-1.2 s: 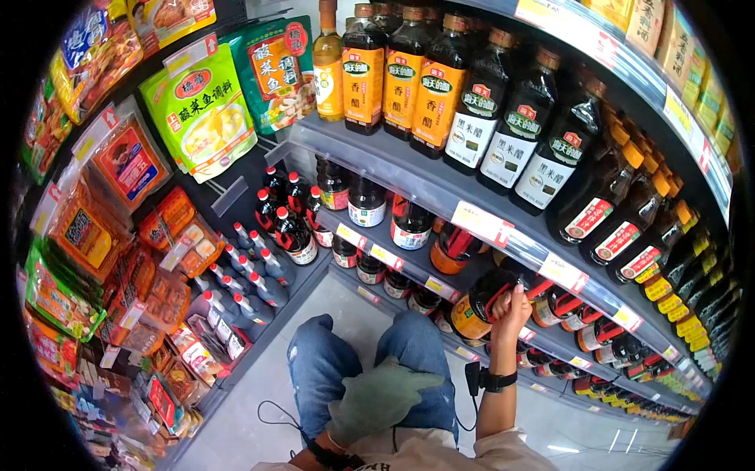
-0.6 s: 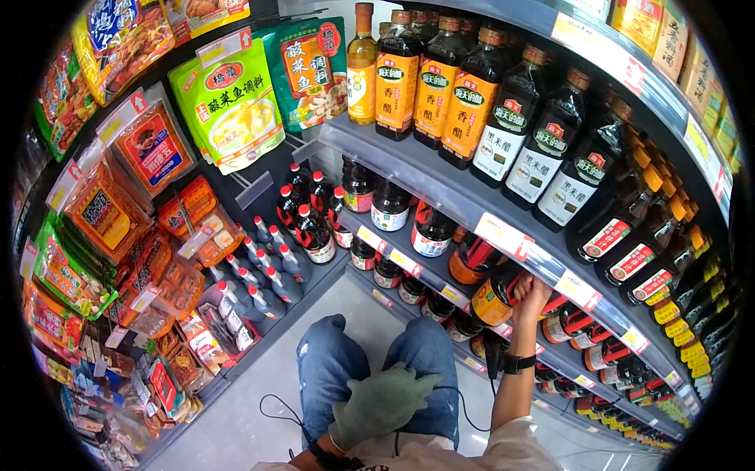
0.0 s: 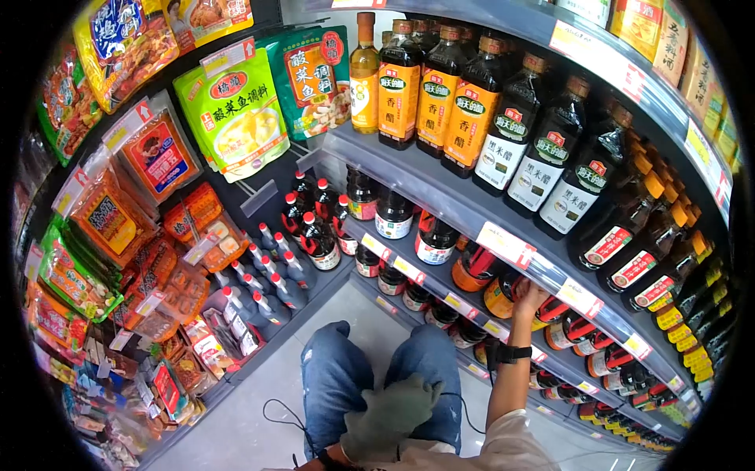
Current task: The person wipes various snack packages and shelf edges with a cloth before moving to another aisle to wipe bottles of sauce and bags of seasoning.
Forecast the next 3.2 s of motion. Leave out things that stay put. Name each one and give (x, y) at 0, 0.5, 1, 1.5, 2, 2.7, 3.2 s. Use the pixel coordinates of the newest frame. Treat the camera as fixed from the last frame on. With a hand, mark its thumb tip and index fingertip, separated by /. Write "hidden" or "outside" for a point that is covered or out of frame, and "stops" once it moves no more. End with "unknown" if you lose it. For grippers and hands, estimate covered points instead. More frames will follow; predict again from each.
orange hot pot seasoning packet: (110, 220) (110, 220) (110, 220) (110, 220) (110, 220) (111, 224) (101, 237)
left hand: (423, 406)/(434, 383) (424, 406)/(438, 387) (375, 387)/(386, 367) (273, 348)/(284, 334) (236, 379)/(238, 359) (224, 429)/(209, 410) (243, 439)/(230, 420)
right hand: (535, 269)/(535, 270) (530, 270)/(521, 279) (532, 275)/(528, 271) (402, 281)/(407, 280) (198, 266)/(197, 265) (135, 242)/(143, 235) (128, 248)/(134, 242)

